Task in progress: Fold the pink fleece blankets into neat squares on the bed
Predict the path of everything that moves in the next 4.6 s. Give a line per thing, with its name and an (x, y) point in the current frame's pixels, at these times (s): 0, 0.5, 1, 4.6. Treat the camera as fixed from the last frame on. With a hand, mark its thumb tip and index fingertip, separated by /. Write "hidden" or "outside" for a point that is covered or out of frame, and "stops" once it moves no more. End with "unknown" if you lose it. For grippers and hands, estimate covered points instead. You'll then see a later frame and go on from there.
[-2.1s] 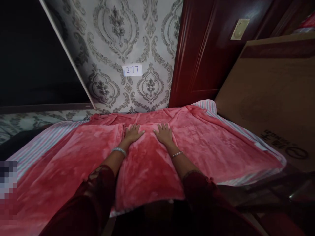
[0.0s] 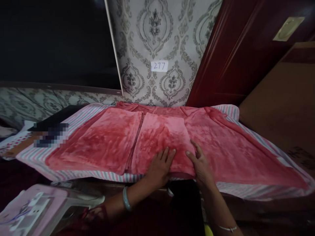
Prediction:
left hand: (168, 174)/(175, 152) (170, 171)/(177, 158) (143, 130)/(144, 128) (152, 136)/(148, 126)
right hand: (187, 151)/(190, 141) (182, 143)/(180, 140) unknown

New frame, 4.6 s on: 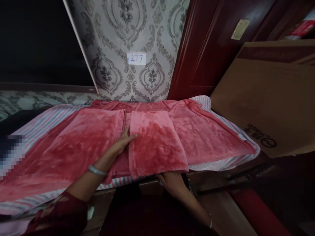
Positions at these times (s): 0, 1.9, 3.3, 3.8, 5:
pink fleece blanket: (125, 141) (122, 145) (120, 145) (122, 144) (125, 143)
right hand: (158, 173)/(156, 169) (154, 114)/(156, 110) (155, 116)/(158, 113) (155, 117)/(158, 114) (173, 137)/(173, 133)

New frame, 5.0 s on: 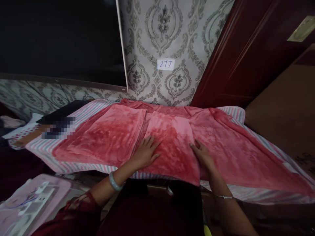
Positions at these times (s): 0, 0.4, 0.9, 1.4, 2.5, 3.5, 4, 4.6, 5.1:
pink fleece blanket: (143, 139) (141, 139) (130, 127) (110, 136) (109, 136) (164, 139) (166, 137) (157, 136) (158, 139)
left hand: (159, 155)/(158, 142) (150, 157)/(153, 144) (131, 151)/(135, 141) unknown

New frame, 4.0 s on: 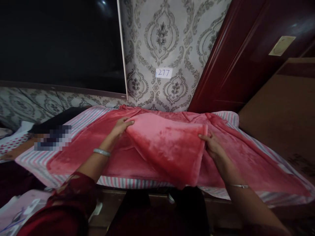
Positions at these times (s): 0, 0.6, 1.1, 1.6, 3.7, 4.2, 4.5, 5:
pink fleece blanket: (168, 144) (159, 143) (160, 146) (160, 145) (153, 143) (155, 142) stops
left hand: (136, 123)/(133, 120) (121, 150)/(116, 150) (126, 151)/(123, 159) (130, 153)/(123, 159) unknown
right hand: (196, 136)/(199, 131) (185, 136)/(185, 130) (196, 150)/(195, 145) (195, 148)/(193, 149) (182, 126)/(179, 125) (183, 127)/(181, 129) (185, 129)/(185, 129) (187, 141)/(187, 136)

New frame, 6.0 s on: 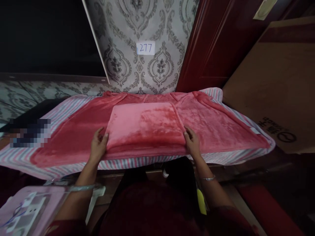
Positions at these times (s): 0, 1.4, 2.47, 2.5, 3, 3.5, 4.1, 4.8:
left hand: (109, 133)/(104, 128) (108, 147)/(111, 136) (147, 128)/(145, 117) (147, 128)/(145, 118) (148, 129)/(146, 119) (137, 117)/(141, 114) (131, 114)/(131, 109) (141, 109)/(141, 107)
right hand: (185, 133)/(184, 127) (186, 143)/(179, 133) (152, 121)/(152, 113) (152, 122)/(152, 113) (152, 123)/(152, 114) (140, 124)/(137, 118) (128, 140)/(122, 129) (135, 132)/(130, 125)

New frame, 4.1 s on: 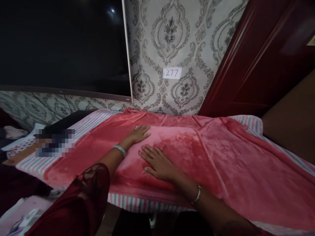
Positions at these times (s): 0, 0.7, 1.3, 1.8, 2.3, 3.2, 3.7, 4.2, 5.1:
left hand: (149, 135)/(149, 128) (162, 133)/(162, 129) (169, 132)/(169, 129) (169, 131)/(169, 127) (196, 151)/(201, 146) (193, 137)/(192, 129) (164, 137)/(167, 132) (160, 138)/(161, 130) (149, 146)/(153, 138)
right hand: (143, 170)/(139, 153) (154, 163)/(148, 151) (163, 174)/(158, 157) (163, 173)/(158, 157) (177, 168)/(174, 153) (179, 168)/(174, 154) (167, 162)/(162, 153) (153, 171)/(149, 155) (135, 183)/(129, 167)

